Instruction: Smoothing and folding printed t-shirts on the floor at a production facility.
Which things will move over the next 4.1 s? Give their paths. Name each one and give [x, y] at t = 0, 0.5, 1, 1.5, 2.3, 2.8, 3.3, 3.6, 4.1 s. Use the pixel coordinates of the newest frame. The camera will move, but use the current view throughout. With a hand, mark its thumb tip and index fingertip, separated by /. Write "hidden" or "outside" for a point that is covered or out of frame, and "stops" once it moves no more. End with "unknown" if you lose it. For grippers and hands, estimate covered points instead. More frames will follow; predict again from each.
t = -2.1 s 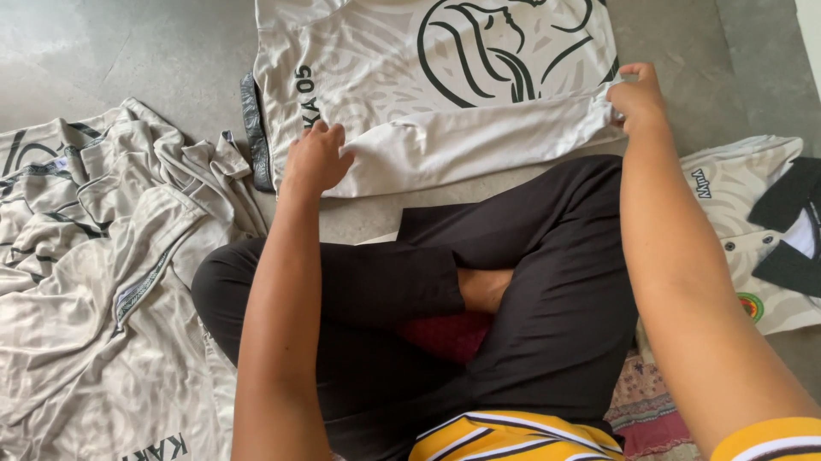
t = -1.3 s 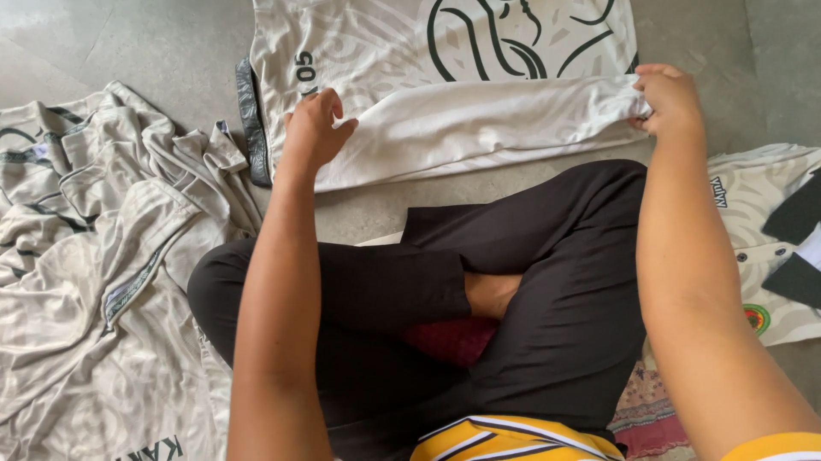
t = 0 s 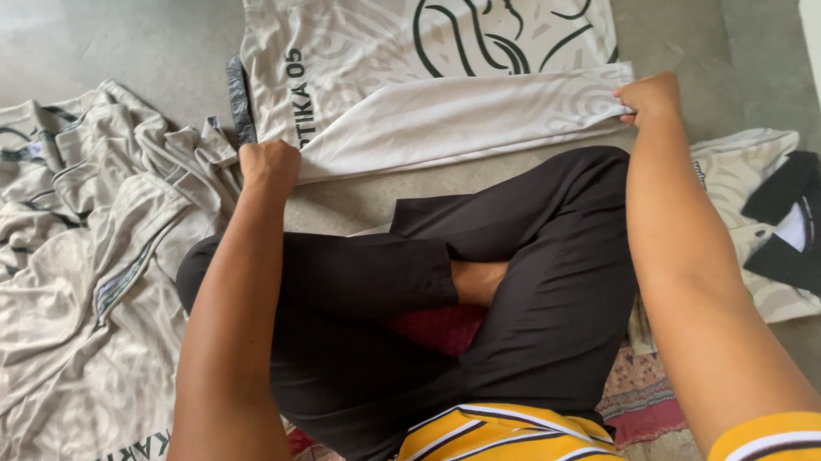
white printed long-sleeve shirt with dark collar: [430, 70] [434, 76] [447, 73] [435, 75] [434, 73] [441, 92] stops
left hand: [284, 164]/[281, 170] [303, 180]/[271, 192] [279, 182]/[272, 183] [271, 189]/[244, 174] [328, 188]/[307, 171] [330, 210]/[311, 184] [327, 137]/[312, 131] [343, 66]/[338, 48] outside
right hand: [623, 97]/[618, 94] [614, 107]/[622, 117] [622, 96]/[628, 96] [619, 113]/[636, 112] [550, 129]/[560, 134] [558, 150]/[571, 152] [548, 56]/[554, 57] [548, 15]/outside [550, 3]/outside

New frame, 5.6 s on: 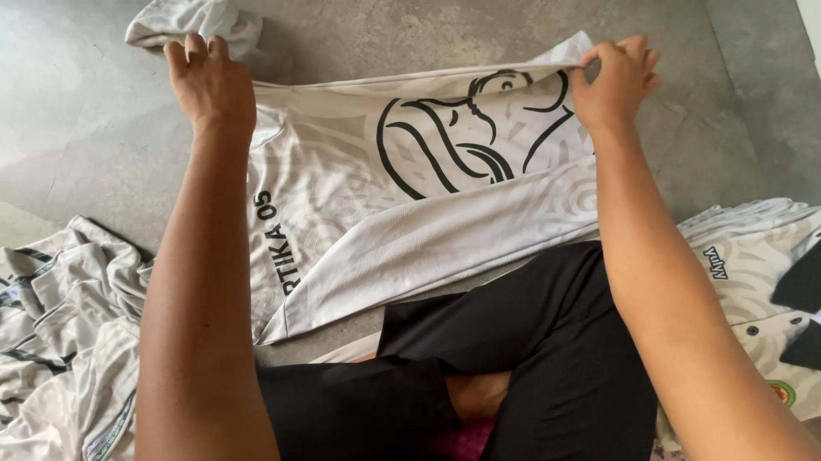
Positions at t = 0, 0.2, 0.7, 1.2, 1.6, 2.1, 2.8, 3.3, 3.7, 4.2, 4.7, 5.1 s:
white printed long-sleeve shirt with dark collar: [423, 186] [419, 196] [411, 226] [405, 233] [403, 233] [396, 225] [394, 228] [397, 232] [389, 234] [376, 242] [378, 241] [388, 231]
left hand: [228, 82]/[222, 85] [227, 99]/[223, 107] [258, 222]/[242, 194] [295, 295]/[271, 284] [297, 238]/[274, 214] [275, 235]/[242, 201] [207, 228]/[200, 227] [293, 244]/[287, 222] [274, 251]/[270, 246] [238, 235]/[242, 217] [218, 226]/[215, 216] [217, 223]/[215, 217]
right hand: [581, 70]/[584, 69] [594, 74]/[600, 65] [598, 100]/[600, 101] [575, 116]/[571, 101] [556, 124]/[574, 90] [572, 107]/[597, 61] [576, 104]/[574, 92] [436, 171]/[431, 152] [414, 213]/[418, 205] [470, 166]/[476, 136] [516, 123]/[531, 118] [531, 108]/[539, 103]

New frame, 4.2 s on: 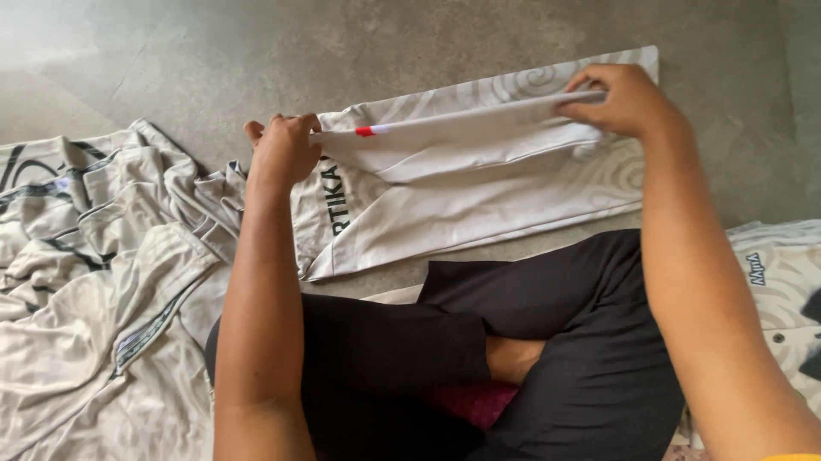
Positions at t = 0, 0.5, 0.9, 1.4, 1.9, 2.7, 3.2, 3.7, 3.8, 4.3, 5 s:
white printed long-sleeve shirt with dark collar: [468, 169] [475, 166] [477, 164] [478, 156] [480, 158] [468, 154] stops
left hand: [311, 149]/[317, 133] [295, 135]/[294, 125] [291, 134]/[288, 128] [285, 138]/[284, 125] [288, 134]/[283, 122] [345, 126]/[313, 100] [419, 187]/[368, 125] [418, 198]/[370, 132] [419, 198]/[371, 132] [416, 180]/[374, 110] [413, 177]/[374, 104]
right hand: [560, 120]/[569, 93] [608, 88]/[624, 86] [617, 81]/[626, 78] [651, 85]/[664, 63] [652, 81]/[649, 64] [614, 73]/[635, 38] [463, 153]/[461, 108] [585, 103]/[591, 67] [598, 100]/[607, 64] [597, 96]/[606, 60] [539, 79]/[547, 45]

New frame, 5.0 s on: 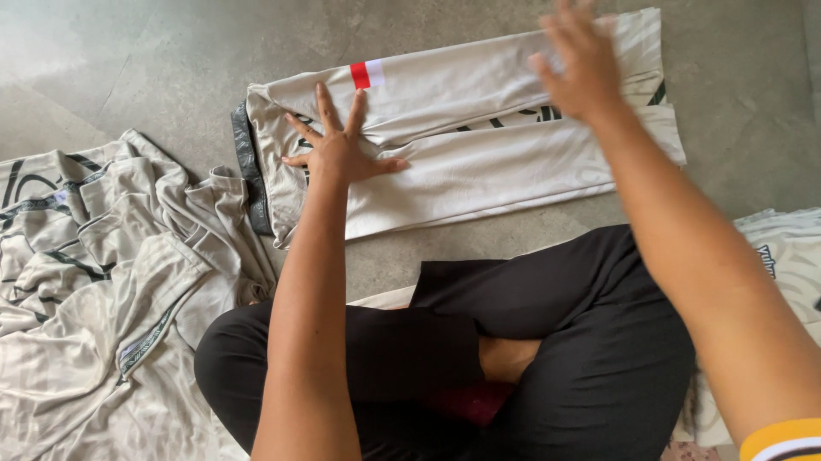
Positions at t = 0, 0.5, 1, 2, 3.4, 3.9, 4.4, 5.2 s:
white printed long-sleeve shirt with dark collar: [459, 132] [459, 132] [459, 132] [516, 126] [421, 120] [415, 129] stops
left hand: [405, 169]/[362, 95] [408, 164]/[360, 94] [411, 162]/[360, 91] [592, 61]/[610, 37] [470, 55]/[481, 51] [536, 138]/[521, 83] [542, 151]/[509, 111] [505, 219]/[508, 171]
right hand: [535, 57]/[542, 20] [521, 89]/[513, 52] [607, 51]/[619, 16] [659, 133]/[677, 132] [485, 151]/[493, 142] [513, 62]/[515, 35] [469, 95]/[462, 52] [471, 98]/[466, 60]

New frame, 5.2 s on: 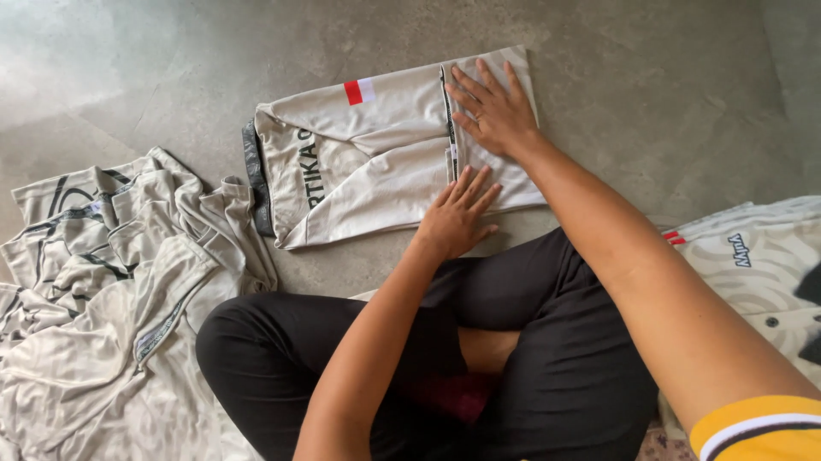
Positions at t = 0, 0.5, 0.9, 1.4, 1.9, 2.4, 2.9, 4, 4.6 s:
white printed long-sleeve shirt with dark collar: [398, 150] [398, 150] [413, 144] [426, 149] [452, 145] [450, 144] [424, 150] [359, 160] [369, 150]
left hand: [493, 227]/[494, 182] [368, 217]/[354, 187] [341, 205]/[320, 195] [339, 216]/[322, 205] [324, 196]/[299, 193] [311, 196]/[300, 199] [305, 201]/[305, 202] [301, 178]/[297, 164] [385, 217]/[384, 198]
right hand: [455, 116]/[450, 83] [534, 129]/[544, 87] [563, 146]/[585, 122] [578, 150]/[592, 115] [597, 117]/[600, 89] [602, 125]/[589, 96] [530, 139]/[510, 98] [359, 136]/[346, 122] [447, 134]/[420, 118]

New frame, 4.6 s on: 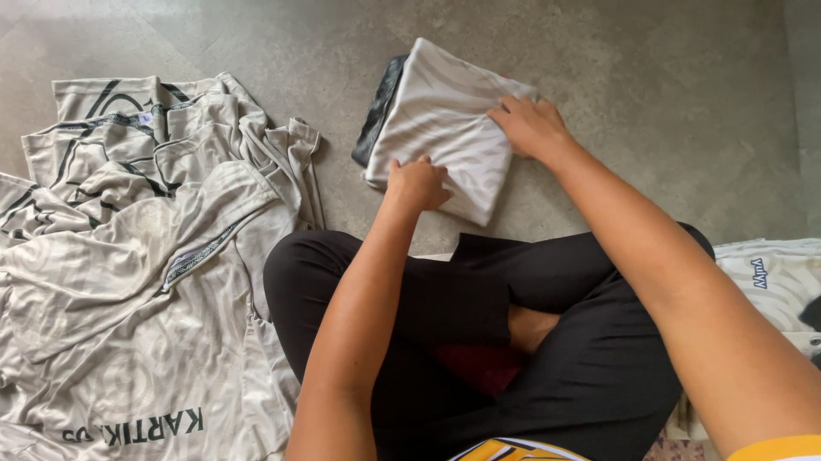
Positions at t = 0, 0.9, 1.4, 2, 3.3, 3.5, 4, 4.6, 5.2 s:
white printed long-sleeve shirt with dark collar: [446, 131] [501, 175] [494, 159] [496, 154] [503, 145] stops
left hand: [447, 194]/[445, 179] [431, 153]/[422, 133] [415, 133]/[411, 131] [407, 138]/[404, 124] [481, 177]/[475, 133] [481, 175]/[475, 132] [484, 171]/[477, 130] [467, 147]/[433, 111] [452, 145]/[427, 111]
right hand: [516, 134]/[494, 116] [547, 175]/[537, 168] [537, 123]/[541, 106] [542, 118]/[540, 114] [481, 151]/[492, 113] [484, 156]/[486, 124] [475, 153]/[485, 117] [479, 150]/[488, 119] [517, 128]/[538, 100]

